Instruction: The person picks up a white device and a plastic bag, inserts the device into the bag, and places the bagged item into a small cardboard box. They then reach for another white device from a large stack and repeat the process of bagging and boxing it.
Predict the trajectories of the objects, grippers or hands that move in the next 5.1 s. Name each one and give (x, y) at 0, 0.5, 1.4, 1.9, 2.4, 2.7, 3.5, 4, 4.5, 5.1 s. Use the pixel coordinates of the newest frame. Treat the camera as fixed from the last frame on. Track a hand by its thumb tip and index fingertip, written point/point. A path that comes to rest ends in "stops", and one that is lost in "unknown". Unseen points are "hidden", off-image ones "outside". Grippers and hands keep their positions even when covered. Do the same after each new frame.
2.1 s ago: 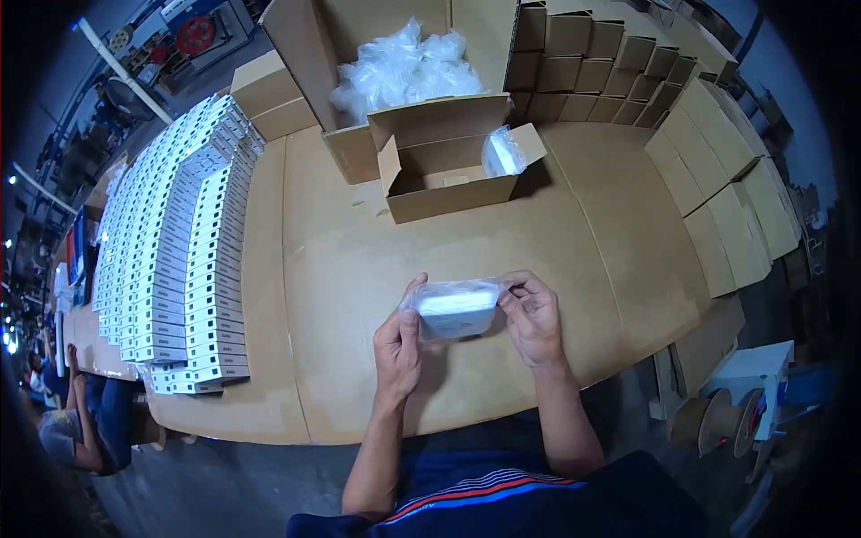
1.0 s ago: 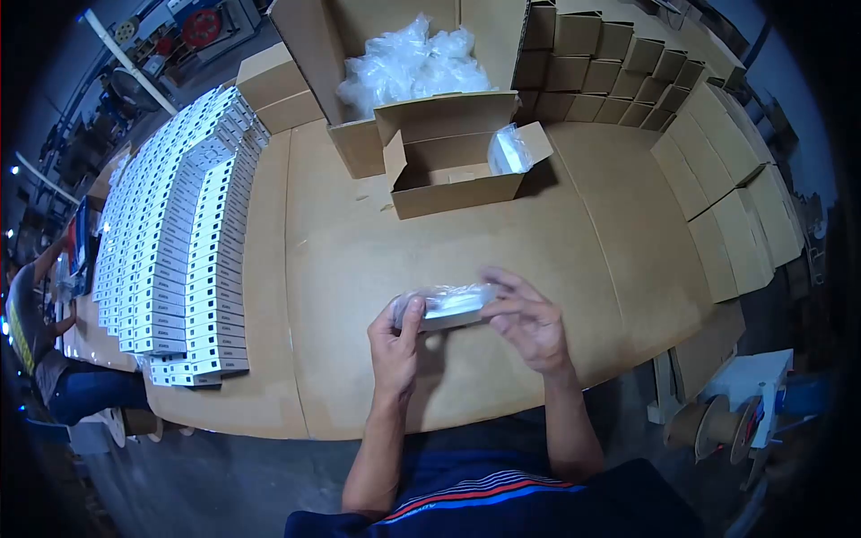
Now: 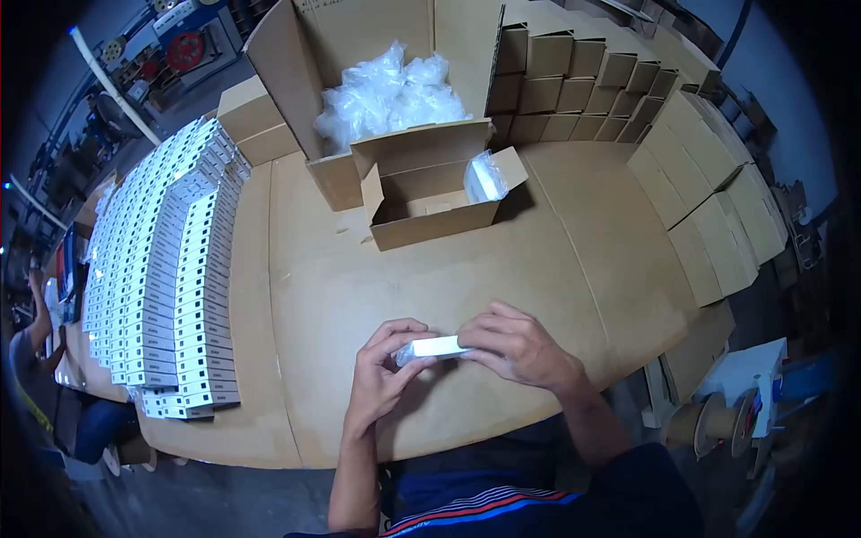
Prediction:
white device in clear plastic bag: (435, 350) (478, 161) (472, 177) stops
white square device: hidden hidden hidden hidden (196, 164) (189, 170) (182, 189) (421, 73) (420, 45) (436, 28)
left hand: (431, 360)/(429, 336) (398, 269)/(383, 221) (400, 267)/(382, 223) (375, 273)/(354, 222) (188, 188)/(175, 163) (189, 195)/(180, 170) (189, 216)/(179, 199) (338, 113)/(328, 109) (361, 73)/(358, 68) (339, 64)/(331, 52)
right hand: (471, 357)/(465, 342) (492, 185)/(501, 173) (476, 186)/(483, 178) (476, 218)/(486, 179) (227, 190)/(205, 158) (215, 177)/(192, 148) (208, 187)/(210, 171) (421, 100)/(402, 94) (395, 79)/(402, 64) (422, 43)/(420, 46)

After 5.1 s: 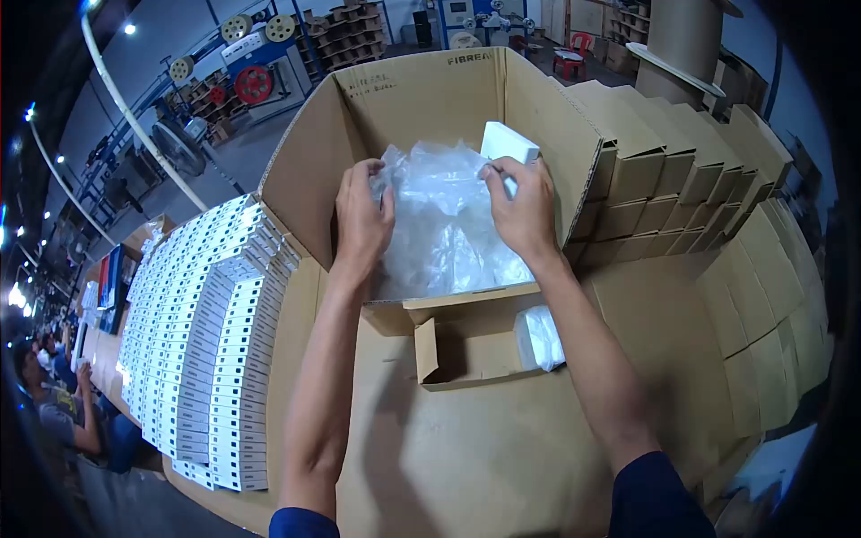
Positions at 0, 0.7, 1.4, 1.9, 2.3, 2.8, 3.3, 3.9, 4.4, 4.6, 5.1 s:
white square device: (509, 149) (516, 370) (486, 495) (497, 503) (490, 492) (550, 497) (484, 507) (450, 494) (431, 488) (432, 492) (436, 505)
clear plastic bag: (439, 202) (451, 372) (462, 519) (457, 526) (435, 510) (440, 504) (446, 518) (442, 518) (437, 503) stops
left hand: (390, 185)/(380, 166) (428, 369)/(401, 367) (443, 525)/(451, 510) (428, 519)/(427, 510) (378, 494)/(395, 493) (449, 518)/(428, 500) (449, 520)/(430, 498) (442, 521)/(437, 494) (411, 497)/(422, 477) (403, 501)/(419, 479) (388, 503)/(398, 464)
right hand: (490, 172)/(489, 173) (475, 399)/(488, 385) (481, 518)/(479, 500) (490, 527)/(496, 510) (468, 518)/(475, 504) outside/(517, 514) (481, 521)/(476, 512) (477, 495)/(489, 481) (459, 510)/(475, 488) (470, 505)/(476, 497) (479, 503)/(483, 495)

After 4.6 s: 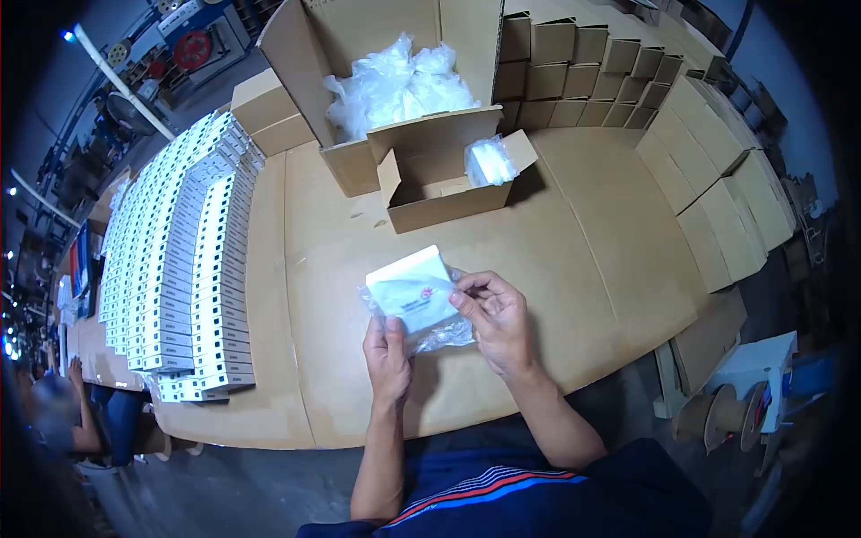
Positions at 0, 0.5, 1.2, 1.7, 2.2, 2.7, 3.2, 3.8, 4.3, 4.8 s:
white square device: (413, 292) (420, 305) (422, 313) (431, 318) (427, 313) (433, 321) (433, 320) (475, 154) (476, 164) (477, 167)
clear plastic bag: (420, 311) (421, 312) (423, 311) (431, 317) (427, 309) (432, 316) (433, 326) (474, 150) (475, 161) (477, 165)
left hand: (386, 314)/(399, 295) (371, 312)/(376, 276) (365, 309)/(376, 282) (410, 311)/(418, 299) (391, 306)/(406, 304) (423, 327)/(393, 283) (435, 330)/(428, 305) (412, 248)/(394, 202) (409, 241)/(387, 194) (404, 241)/(389, 193)
right hand: (453, 297)/(457, 290) (461, 294)/(464, 287) (472, 296)/(468, 252) (449, 311)/(443, 300) (453, 328)/(446, 309) (455, 329)/(447, 305) (465, 328)/(450, 311) (479, 175)/(486, 160) (473, 173)/(481, 167) (464, 201)/(484, 164)

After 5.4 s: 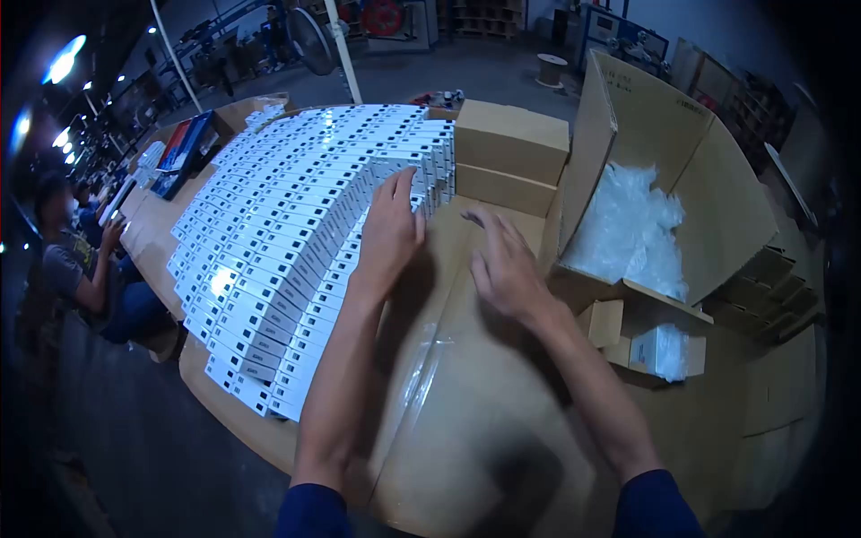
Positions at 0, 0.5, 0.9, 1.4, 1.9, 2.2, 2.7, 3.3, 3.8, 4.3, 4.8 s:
white square device: (414, 186) (412, 164) (411, 195) (701, 270) (732, 251) (737, 331) (677, 465) (630, 480) (630, 477) (611, 491) (637, 482)
clear plastic bag: hidden hidden hidden hidden (646, 185) (707, 302) (619, 488) (582, 490) (601, 496) (583, 499) (598, 468)
left hand: (416, 211)/(414, 171) (393, 179)/(402, 158) (398, 217)/(400, 195) (620, 259)/(607, 256) (645, 181)/(638, 175) (687, 328)/(682, 320) (612, 483)/(599, 454) (560, 467)/(562, 460) (600, 486)/(613, 484) (601, 461)/(597, 458) (581, 489)/(580, 465)
right hand: (479, 255)/(475, 211) (442, 185)/(434, 145) (438, 214)/(445, 177) (687, 292)/(678, 283) (714, 263)/(711, 252) (718, 341)/(715, 321) (647, 484)/(650, 473) (598, 502)/(601, 493) (593, 503)/(608, 490) (586, 511)/(594, 503) (607, 496)/(609, 492)

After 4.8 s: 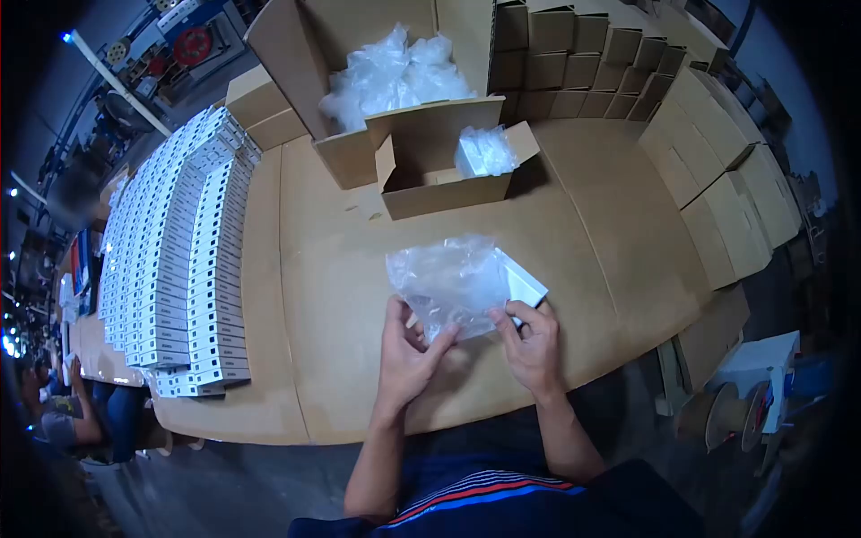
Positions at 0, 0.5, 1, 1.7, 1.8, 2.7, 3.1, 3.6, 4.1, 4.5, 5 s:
white square device: (514, 284) (523, 289) (544, 258) (457, 281) (447, 284) (432, 308) (436, 316) (444, 324) stops
clear plastic bag: (448, 286) (457, 286) (452, 329) (454, 325) (452, 328) (432, 326) (435, 323) (440, 319) (457, 319) (448, 315) (449, 321)
left hand: (437, 314)/(419, 291) (444, 328)/(410, 279) (463, 348)/(447, 324) (458, 341)/(438, 304) (460, 343)/(439, 306) (404, 317)/(419, 306) (390, 320)/(399, 286) (403, 320)/(408, 286) (451, 324)/(449, 310) (422, 304)/(439, 308) (440, 343)/(394, 291)
right hand: (490, 313)/(496, 311) (497, 311)/(500, 311) (562, 279)/(584, 237) (488, 287)/(473, 287) (479, 286)/(456, 280) (468, 309)/(470, 296) (477, 306)/(477, 300) (478, 307)/(482, 307) (486, 309)/(500, 303) (472, 349)/(465, 331) (471, 336)/(470, 308)

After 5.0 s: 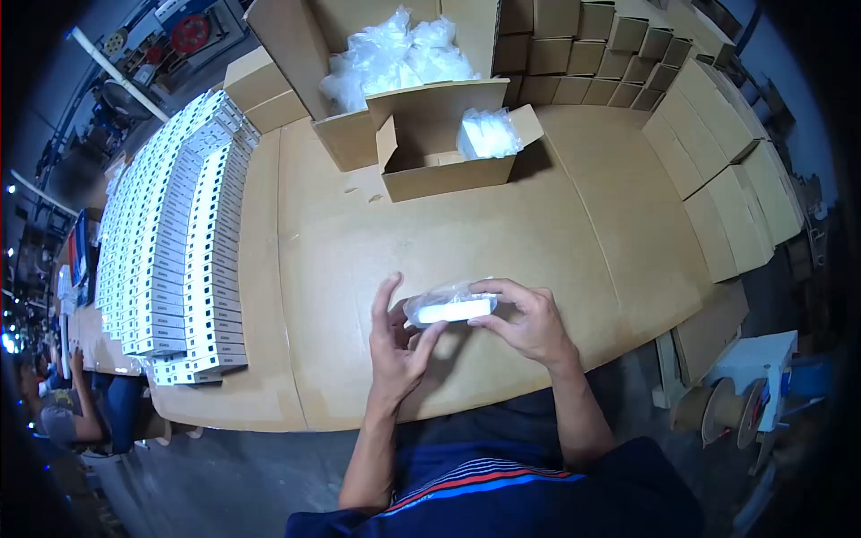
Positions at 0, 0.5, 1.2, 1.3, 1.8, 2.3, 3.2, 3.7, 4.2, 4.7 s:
white square device: (452, 309) (453, 315) (468, 240) (483, 192) (467, 123) (465, 143) stops
clear plastic bag: (451, 304) (453, 317) (463, 236) (482, 188) (467, 120) (465, 140) stops
white square device: hidden hidden hidden hidden hidden hidden (205, 131) (202, 132) (238, 140) (442, 15)
left hand: (441, 327)/(394, 273) (442, 324)/(437, 295) (439, 252)/(415, 198) (437, 226)/(420, 183) (443, 201)/(436, 161) (441, 210)/(439, 166) (201, 142)/(188, 122) (197, 146)/(196, 134) (242, 181)/(223, 160) (378, 79)/(363, 75)
right hand: (473, 320)/(473, 291) (478, 327)/(476, 302) (496, 258)/(493, 235) (511, 213)/(513, 191) (469, 144)/(476, 132) (463, 150)/(469, 148) (225, 125)/(212, 105) (222, 118)/(203, 97) (236, 133)/(230, 138) (436, 26)/(426, 24)

